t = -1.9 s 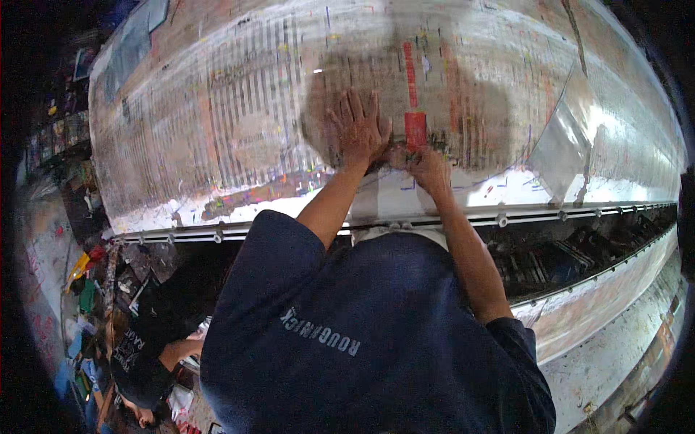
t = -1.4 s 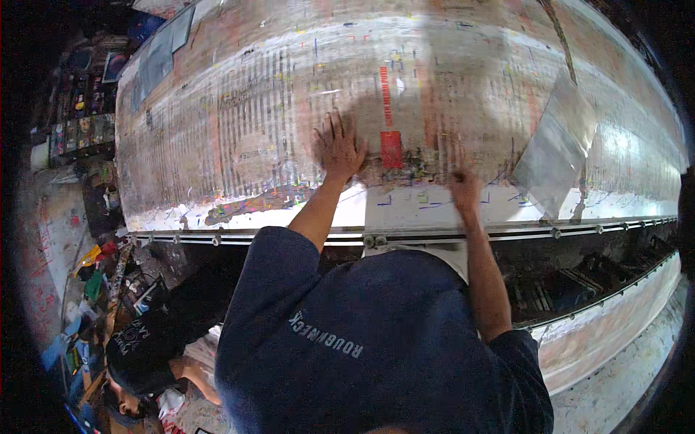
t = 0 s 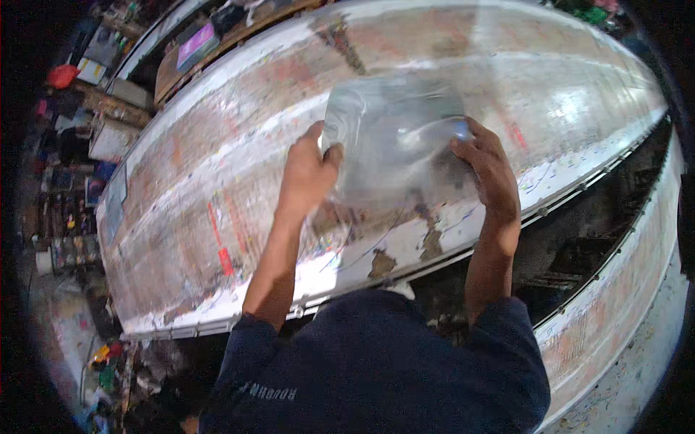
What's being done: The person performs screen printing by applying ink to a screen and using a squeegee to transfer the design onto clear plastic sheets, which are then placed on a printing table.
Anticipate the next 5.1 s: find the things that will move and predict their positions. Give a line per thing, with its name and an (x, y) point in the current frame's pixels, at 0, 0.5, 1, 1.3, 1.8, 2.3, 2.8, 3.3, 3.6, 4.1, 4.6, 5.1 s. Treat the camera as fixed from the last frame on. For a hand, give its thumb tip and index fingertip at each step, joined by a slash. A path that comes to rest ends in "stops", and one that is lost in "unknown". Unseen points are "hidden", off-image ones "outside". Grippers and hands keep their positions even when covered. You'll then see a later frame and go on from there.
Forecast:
stack of clear plastic sheets: (393, 139) (456, 169) (453, 170) (453, 170) (452, 172) (450, 167) (452, 168) (452, 170) (454, 172) (461, 175) stops
clear plastic sheet: hidden hidden hidden hidden hidden hidden hidden (447, 186) (533, 105) (432, 143) (352, 209) (274, 239)
left hand: (342, 148)/(335, 130) (416, 197)/(411, 173) (406, 220)/(398, 192) (408, 218)/(399, 196) (403, 214)/(396, 204) (398, 210)/(395, 211) (407, 214)/(397, 215) (403, 215)/(394, 217) (408, 213)/(397, 218) (385, 170)/(411, 174) (317, 208)/(318, 199) (246, 255)/(244, 256)
right hand: (458, 143)/(461, 120) (469, 226)/(482, 214) (449, 238)/(475, 229) (449, 238)/(472, 229) (449, 239)/(472, 229) (451, 229)/(479, 221) (439, 221)/(460, 213) (462, 182)/(466, 184) (583, 89)/(587, 91) (410, 180)/(417, 175) (366, 248)/(365, 248) (304, 258)/(310, 256)

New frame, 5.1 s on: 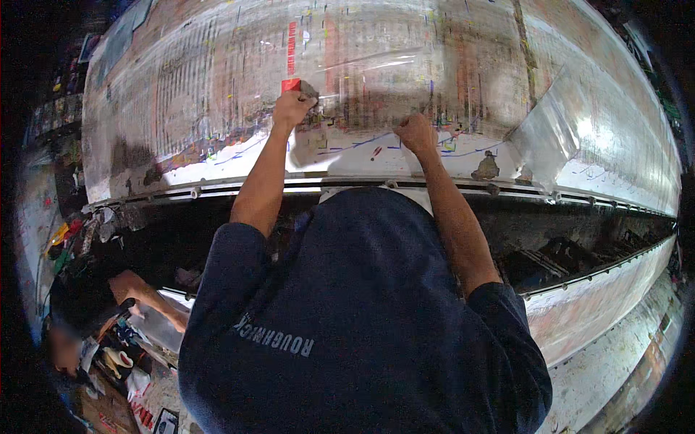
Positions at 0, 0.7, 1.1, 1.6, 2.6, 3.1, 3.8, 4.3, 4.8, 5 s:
stack of clear plastic sheets: (545, 132) (545, 132) (545, 132) (545, 132) (545, 132) (545, 132) (549, 124) (557, 119) (613, 122) (581, 126)
clear plastic sheet: (367, 92) (374, 91) (366, 93) (366, 96) (366, 97) (374, 91) (424, 93) hidden hidden hidden
left hand: (314, 100)/(305, 101) (343, 39)/(334, 39) (314, 49)/(307, 49) (314, 49)/(306, 50) (312, 45)/(305, 45) (374, 77)/(372, 57) (466, 103)/(453, 81) (533, 122)/(519, 118) (597, 131)/(598, 109) (565, 136)/(564, 116)
right hand: (397, 128)/(402, 128) (400, 135)/(413, 135) (402, 135)/(413, 136) (403, 135)/(414, 135) (399, 140)/(412, 137) (397, 138)/(409, 134) (541, 170)/(554, 173) (571, 157)/(568, 152) (617, 167)/(625, 161) (581, 169)/(589, 165)

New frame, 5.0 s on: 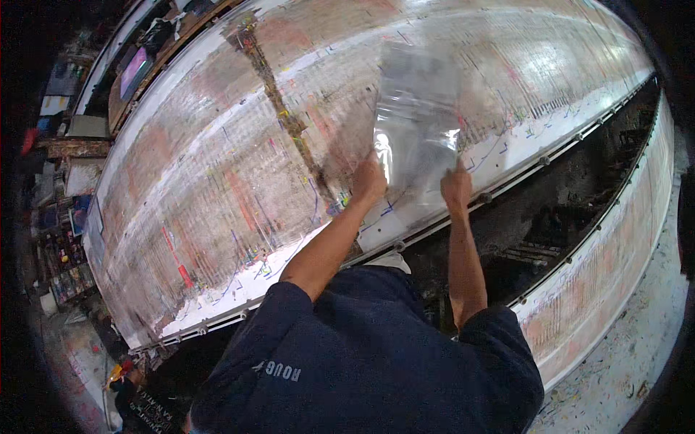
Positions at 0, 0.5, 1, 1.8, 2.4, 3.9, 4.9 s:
clear plastic sheet: hidden hidden hidden outside (343, 161) (279, 216) (274, 219)
left hand: (384, 165)/(371, 142) (384, 182)/(370, 156) (378, 176)/(383, 170) (394, 158)/(398, 157) (305, 178)/(310, 174) (248, 242)/(242, 245) (249, 245)/(240, 248)
right hand: (448, 171)/(461, 155) (431, 183)/(453, 170) (384, 167)/(392, 170) outside (373, 202)/(380, 202) (312, 234)/(320, 225) (315, 232)/(321, 228)

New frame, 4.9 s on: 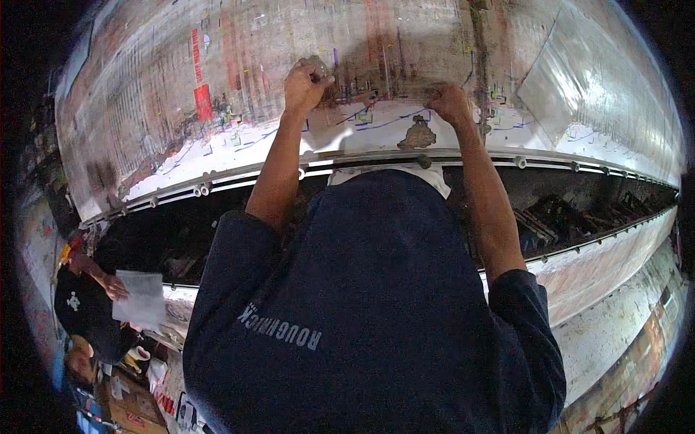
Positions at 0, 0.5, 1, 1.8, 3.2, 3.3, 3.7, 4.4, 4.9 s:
stack of clear plastic sheets: (558, 81) (558, 81) (558, 81) (552, 67) (599, 94) (596, 93) (597, 94) (595, 92) (591, 91)
left hand: (332, 81)/(316, 81) (332, 81)/(319, 73) (392, 54)/(385, 27) (510, 72)/(501, 53) (576, 111)/(575, 89) (564, 115)/(561, 94) (560, 114)/(560, 99) (560, 115)/(562, 111) (555, 112)/(556, 109)
right hand: (428, 103)/(436, 102) (427, 105)/(433, 97) (435, 110)/(426, 82) (540, 126)/(551, 136) (587, 138)/(590, 132) (584, 140)/(592, 136) (562, 103)/(558, 109) (557, 104)/(556, 109) (553, 103)/(552, 107)

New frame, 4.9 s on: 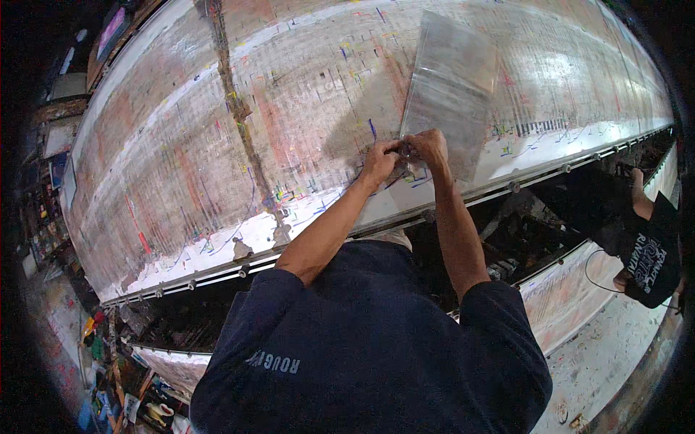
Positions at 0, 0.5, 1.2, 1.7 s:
clear plastic sheet: hidden (446, 99) (443, 44) outside
left hand: (396, 156)/(403, 149) (405, 140)/(399, 141) (406, 142)/(400, 144) (388, 110)/(394, 123)
right hand: (403, 142)/(412, 144) (425, 139)/(426, 141) unknown

